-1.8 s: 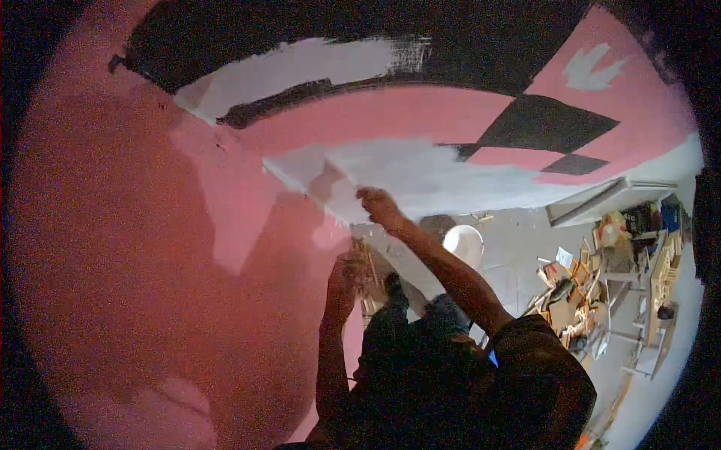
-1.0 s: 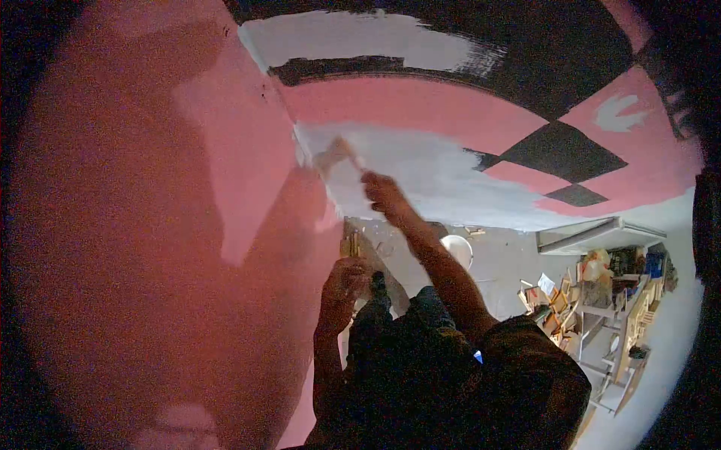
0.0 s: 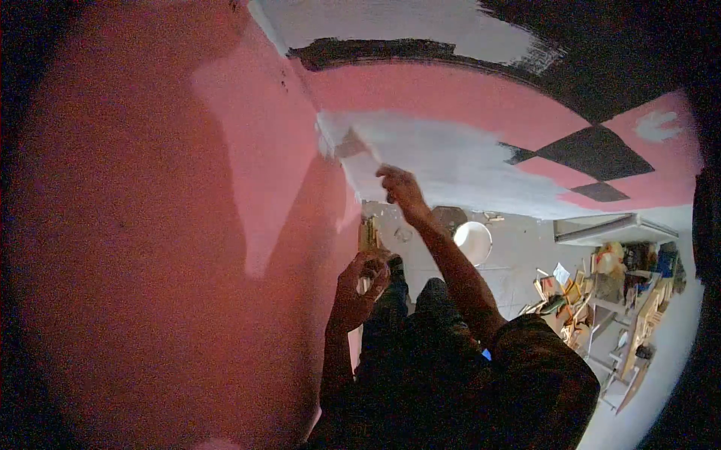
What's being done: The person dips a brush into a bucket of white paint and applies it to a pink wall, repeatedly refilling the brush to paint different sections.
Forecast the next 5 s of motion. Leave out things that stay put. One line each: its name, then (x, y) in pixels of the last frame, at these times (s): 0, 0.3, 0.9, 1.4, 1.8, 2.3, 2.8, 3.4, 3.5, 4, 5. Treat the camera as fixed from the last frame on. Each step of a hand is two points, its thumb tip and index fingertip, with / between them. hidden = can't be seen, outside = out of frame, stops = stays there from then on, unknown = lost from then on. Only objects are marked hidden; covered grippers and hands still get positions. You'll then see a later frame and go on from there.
flat paintbrush: (368, 151) (383, 166) (348, 158) (484, 172) (340, 174) (495, 184) (516, 333) (531, 321) (523, 313) (479, 255) (468, 247)
left hand: (382, 274)/(380, 257) (376, 267)/(374, 252) (380, 272)/(378, 257) (384, 272)/(382, 258) (384, 290)/(380, 278) (438, 302)/(436, 289) (517, 322)/(516, 309) (526, 347)/(525, 340) (511, 336)/(509, 328) (471, 289)/(469, 286) (454, 279)/(453, 276)
right hand: (383, 179)/(378, 178) (394, 191)/(385, 199) (371, 178)/(367, 186) (479, 193)/(470, 199) (345, 196)/(345, 192) (491, 208)/(484, 207) (513, 330)/(512, 330) (526, 333)/(526, 331) (518, 327)/(519, 324) (480, 261)/(479, 262) (470, 249)/(472, 251)

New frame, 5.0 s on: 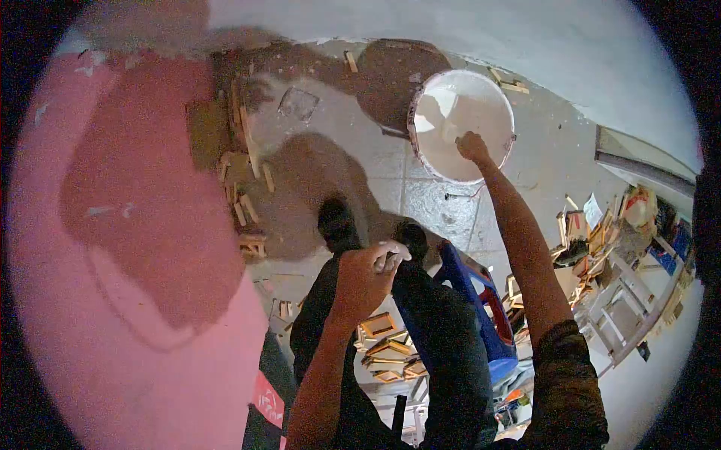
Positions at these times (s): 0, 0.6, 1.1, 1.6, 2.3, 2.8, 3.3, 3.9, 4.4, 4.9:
flat paintbrush: (454, 135) (480, 139) (551, 159) hidden hidden hidden hidden hidden hidden hidden
left hand: (399, 262)/(397, 249) (429, 335)/(430, 326) unknown
right hand: (458, 140)/(463, 143) (480, 153)/(485, 153) (546, 186)/(547, 190) (688, 287)/(679, 287) unknown

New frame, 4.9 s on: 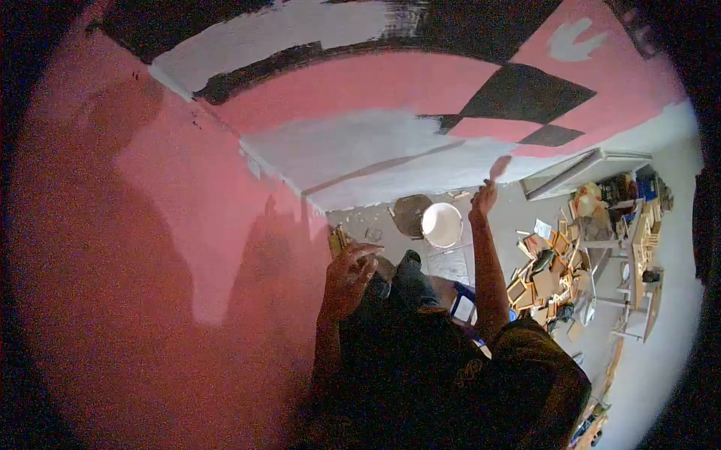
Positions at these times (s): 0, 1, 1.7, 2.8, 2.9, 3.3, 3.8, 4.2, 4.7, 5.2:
flat paintbrush: (498, 170) (458, 161) (495, 163) (468, 162) (470, 162) (320, 182) (451, 165) (328, 179) (477, 155) (323, 166)
left hand: (376, 262)/(378, 252) (429, 250)/(429, 242) (475, 248)/(468, 242) (373, 195)/(373, 185) (361, 200)/(362, 191) (333, 203)/(337, 192) (336, 212)/(339, 201) (348, 214)/(352, 206) (357, 209)/(362, 206) (347, 205)/(352, 202)
right hand: (480, 182)/(478, 178) (450, 179)/(449, 178) (490, 183)/(489, 175) (460, 177)/(455, 175) (458, 177)/(453, 176) (336, 202)/(333, 198) (437, 183)/(433, 182) (341, 199)/(335, 201) (463, 169)/(457, 169) (330, 195)/(328, 199)

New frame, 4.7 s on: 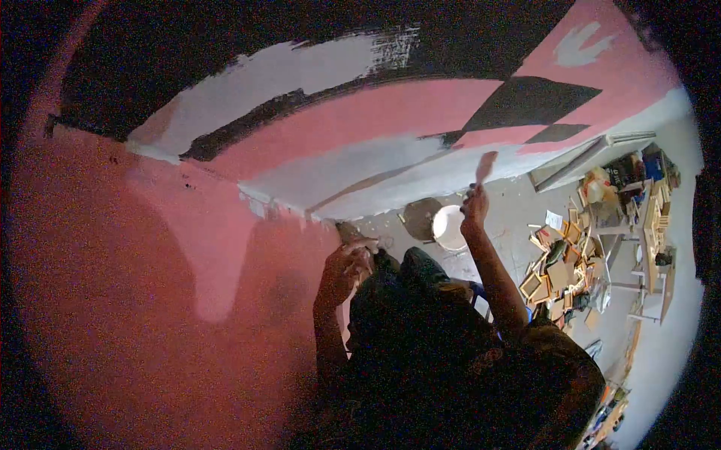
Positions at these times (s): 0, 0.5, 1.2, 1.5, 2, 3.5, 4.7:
flat paintbrush: (483, 170) (327, 197) (441, 173) (284, 213) (454, 161) hidden hidden
left hand: (364, 250)/(368, 244) (353, 251)/(357, 245) (369, 255)/(370, 244) (377, 279)/(378, 264) (383, 282)/(383, 268) (523, 338)/(521, 328) (488, 363)/(485, 352)
right hand: (469, 186)/(464, 185) (336, 227)/(335, 229) (422, 191)/(416, 191) (315, 238)/(315, 241) (452, 188)/(445, 191) (514, 310)/(515, 314) (526, 322)/(525, 323)

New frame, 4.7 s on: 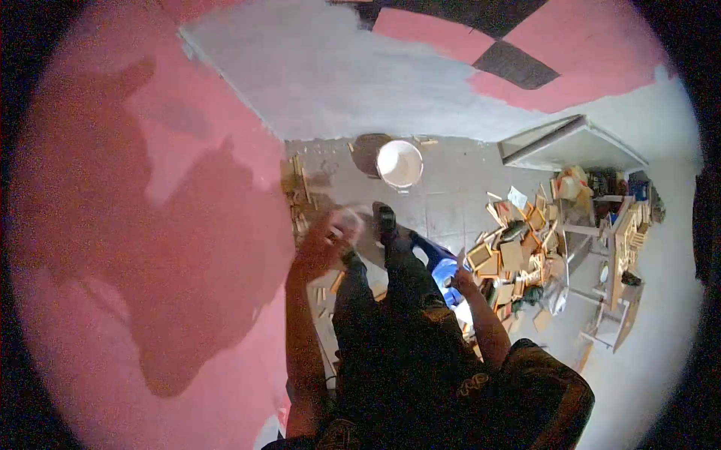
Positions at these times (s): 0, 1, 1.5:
left hand: (355, 227)/(355, 213) (374, 202)/(371, 203) (372, 208)/(368, 207)
right hand: (456, 267)/(455, 268) (401, 165)/(405, 167) (401, 166)/(404, 167)

